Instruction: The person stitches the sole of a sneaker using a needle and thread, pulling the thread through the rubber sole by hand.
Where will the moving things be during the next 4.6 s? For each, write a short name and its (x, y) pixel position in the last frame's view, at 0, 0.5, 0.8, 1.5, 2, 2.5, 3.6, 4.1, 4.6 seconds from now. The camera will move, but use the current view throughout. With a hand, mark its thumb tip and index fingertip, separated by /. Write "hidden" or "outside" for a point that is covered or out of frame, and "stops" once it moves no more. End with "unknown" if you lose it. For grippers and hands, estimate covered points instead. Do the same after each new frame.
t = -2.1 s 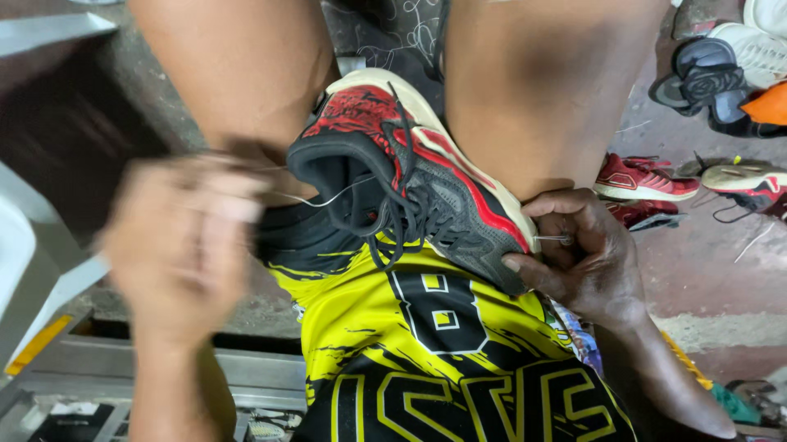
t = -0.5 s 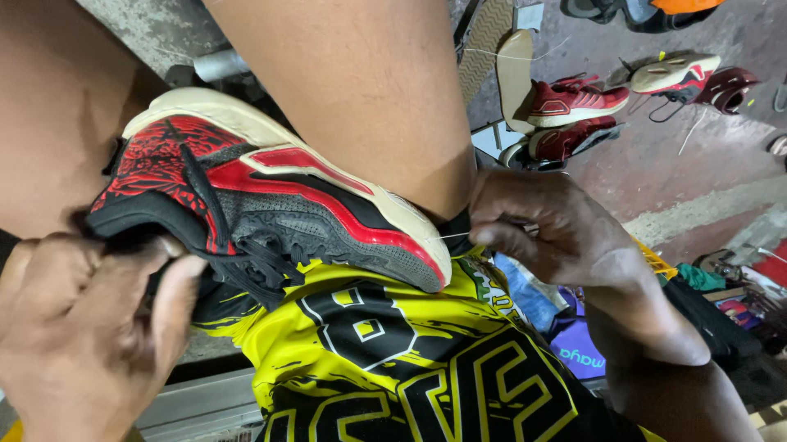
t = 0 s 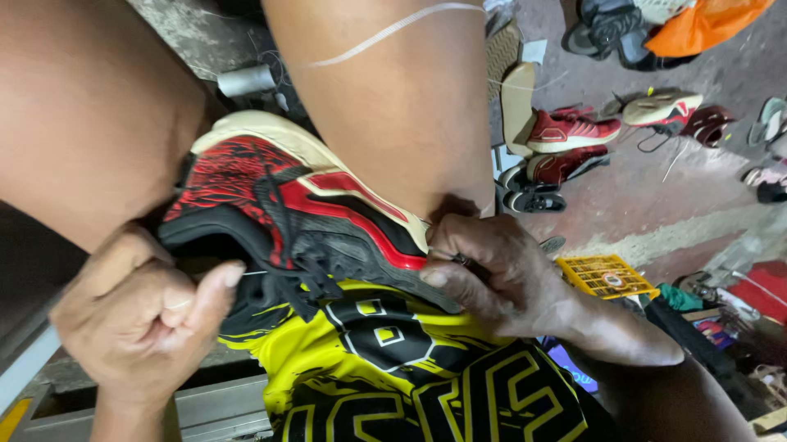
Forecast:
red and black sneaker with cream sole: (295, 209) (301, 219) (311, 227) (330, 221) (313, 221) (300, 213) (289, 217) (292, 209) (291, 195)
wooden-handled stitching awl: (457, 258) (428, 238) (491, 229) (480, 273) (465, 259) (443, 265) (427, 254) (433, 254) hidden
white stitching thread: (381, 34) (246, 274) (198, 264) (167, 261) stops
left hand: (236, 259)/(179, 310) (215, 266)/(134, 322) (180, 277)/(145, 277) (347, 282)/(341, 218) (382, 294)/(375, 242) (353, 301)/(347, 253) (367, 293)/(368, 252) (371, 287)/(368, 255) (382, 285)/(378, 247)
right hand: (427, 274)/(454, 273) (386, 240)/(419, 246) (469, 233)/(471, 252) (434, 305)/(465, 255) (481, 268)/(472, 254) (477, 278)/(452, 257) (468, 287)/(433, 250) (453, 292)/(433, 254) (433, 277)/(427, 252)

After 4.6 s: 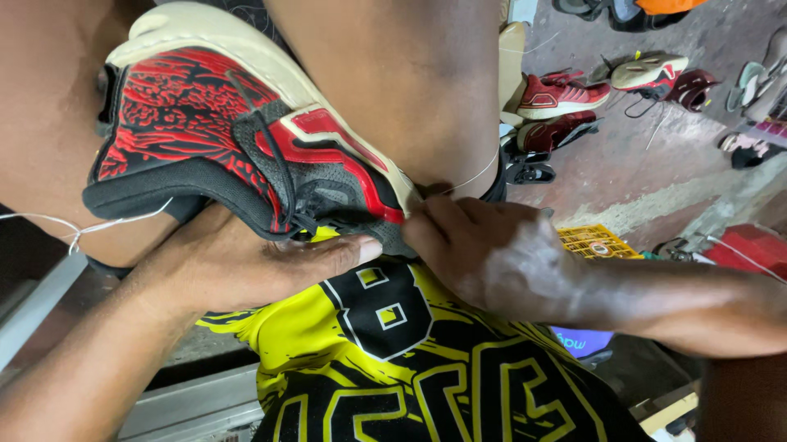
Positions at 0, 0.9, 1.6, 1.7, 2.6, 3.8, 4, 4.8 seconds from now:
red and black sneaker with cream sole: (252, 145) (284, 150) (323, 155) (329, 153) (335, 145) (289, 171) (280, 157) (269, 166)
white stitching thread: (86, 228) (86, 228) (125, 277) (111, 264) (210, 233) (30, 234) (63, 237) (43, 234)
left hand: (374, 254)/(367, 211) (346, 267)/(300, 199) (80, 272)/(42, 256) (4, 285)/outside (203, 293)/(94, 203) (262, 218)/(284, 203) (280, 210)/(286, 186) (292, 230)/(306, 216)
right hand: (433, 245)/(425, 215) (477, 229)/(472, 215) (479, 221)/(467, 206) (482, 218)/(468, 205) (485, 227)/(466, 213) (474, 232)/(466, 219) (491, 236)/(480, 222) (481, 249)/(458, 213)

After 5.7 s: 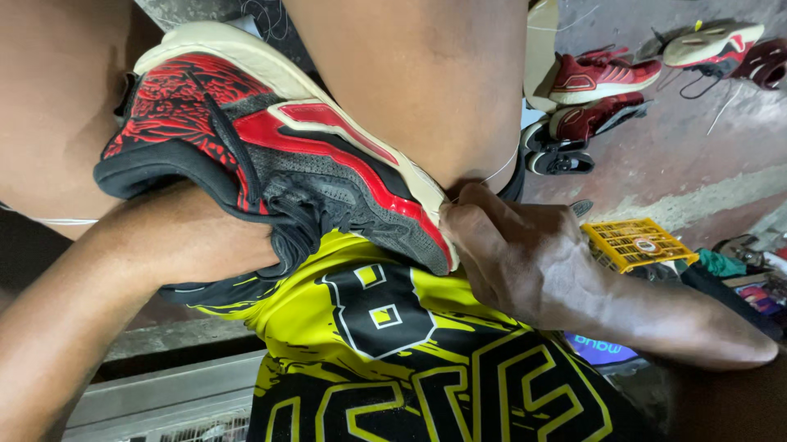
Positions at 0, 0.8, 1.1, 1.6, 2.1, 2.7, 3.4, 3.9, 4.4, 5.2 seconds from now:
red and black sneaker with cream sole: (280, 157) (278, 163) (277, 169) (276, 168) (254, 144) (247, 144) (261, 133) (266, 139) (277, 133) (275, 162)
wooden-handled stitching awl: hidden hidden (460, 207) (467, 209) (469, 213) (468, 213) (543, 212) (515, 207) (487, 201) hidden
white stitching thread: (64, 221) (66, 225) (59, 229) (96, 227) (106, 213) (113, 215) (481, 209) (469, 172) (420, 202) (495, 144)
left hand: (293, 226)/(300, 212) (286, 225)/(298, 204) (301, 221)/(313, 205) (284, 279)/(276, 233) (457, 237)/(472, 154) (449, 233)/(462, 161) (455, 252)/(467, 169) (456, 188)/(450, 170) (408, 211)/(451, 141) (489, 284)/(459, 98)
right hand: (460, 235)/(454, 218) (484, 225)/(467, 202) (459, 231)/(528, 206) (534, 232)/(490, 195) (504, 217)/(482, 239) (511, 227)/(495, 203) (584, 227)/(559, 204) (531, 215)/(502, 208) (474, 226)/(472, 182) (618, 64)/(610, 59)

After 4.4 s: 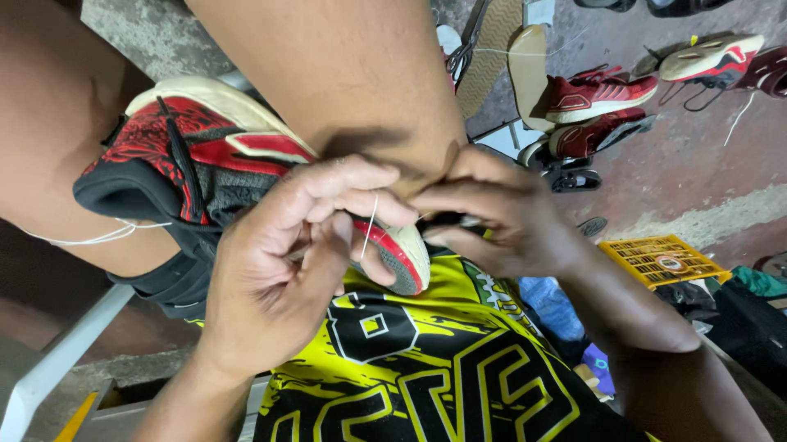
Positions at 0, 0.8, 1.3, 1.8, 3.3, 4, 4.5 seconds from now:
red and black sneaker with cream sole: (224, 169) (229, 192) (197, 193) (255, 207) (248, 198) (219, 188) (189, 179)
wooden-handled stitching awl: (445, 221) hidden hidden (466, 226) (435, 238) (394, 222) (285, 182)
white stitching thread: (371, 223) (444, 170) (405, 202) (426, 217) (428, 235) (238, 2) (314, 38)
left hand: (349, 231)/(379, 171) (431, 297)/(380, 134) (429, 284)/(367, 114) (201, 241)/(179, 234) (204, 247)/(167, 275) (201, 258)/(154, 283) (220, 266)/(164, 293)
right hand: (435, 245)/(430, 204) (568, 91)/(558, 87) (479, 218)/(459, 189) (446, 264)/(447, 196) (416, 298)/(402, 197) (363, 232)/(388, 251) (262, 204)/(306, 217)

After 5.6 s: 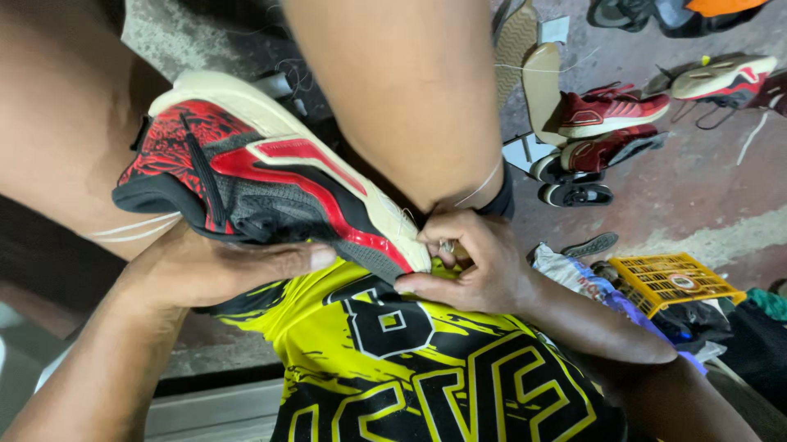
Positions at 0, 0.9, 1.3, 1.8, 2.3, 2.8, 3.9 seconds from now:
red and black sneaker with cream sole: (271, 178) (259, 183) (250, 181) (251, 181) (251, 181) (263, 175) (233, 176)
wooden-handled stitching awl: (449, 248) (406, 232) (396, 226) (388, 217) (389, 228) (398, 222) hidden
left hand: (319, 262)/(330, 227) (323, 250)/(332, 224) (323, 247)/(333, 225) (325, 262)/(334, 235) (309, 266)/(323, 225) (314, 263)/(318, 213) (305, 272)/(327, 238)
right hand: (404, 291)/(430, 232) (457, 251)/(414, 220) (454, 254)/(408, 216) (444, 243)/(409, 215) (456, 246)/(401, 222) (471, 244)/(404, 207) (390, 251)/(374, 214)

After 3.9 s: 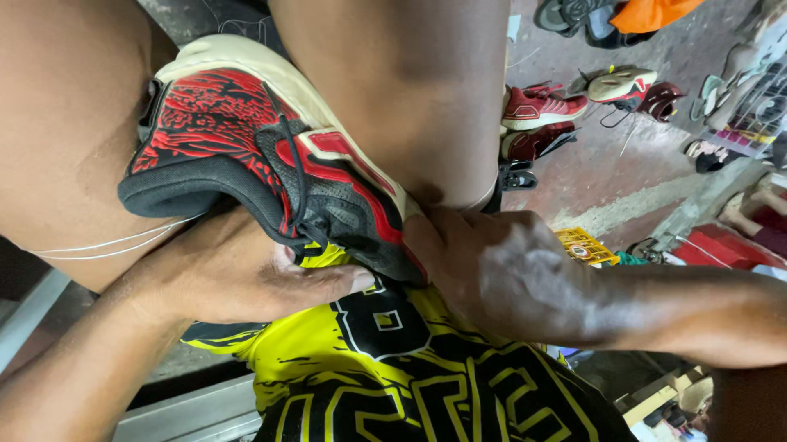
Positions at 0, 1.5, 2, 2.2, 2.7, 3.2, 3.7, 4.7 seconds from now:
red and black sneaker with cream sole: (277, 166) (282, 172) (324, 182) (326, 174) (314, 177) (300, 172) (280, 155) (307, 175)
wooden-handled stitching awl: hidden hidden (471, 227) (472, 225) (468, 228) (468, 224) (562, 207) hidden
white stitching thread: (111, 243) (111, 243) (202, 243) (251, 237) (342, 221) (418, 207) (484, 195) (49, 247)
left hand: (372, 282)/(384, 241) (321, 294)/(289, 221) (93, 291)/(42, 271) (235, 267)/(196, 236) (233, 225)/(241, 234) (295, 221)/(310, 189) (300, 249)/(307, 235) (292, 241)/(306, 222)
right hand: (438, 253)/(420, 213) (500, 238)/(470, 211) (493, 240)/(490, 222) (497, 237)/(485, 215) (489, 232)/(490, 220) (495, 241)/(474, 221) (435, 327)/(381, 307) (477, 274)/(477, 207)

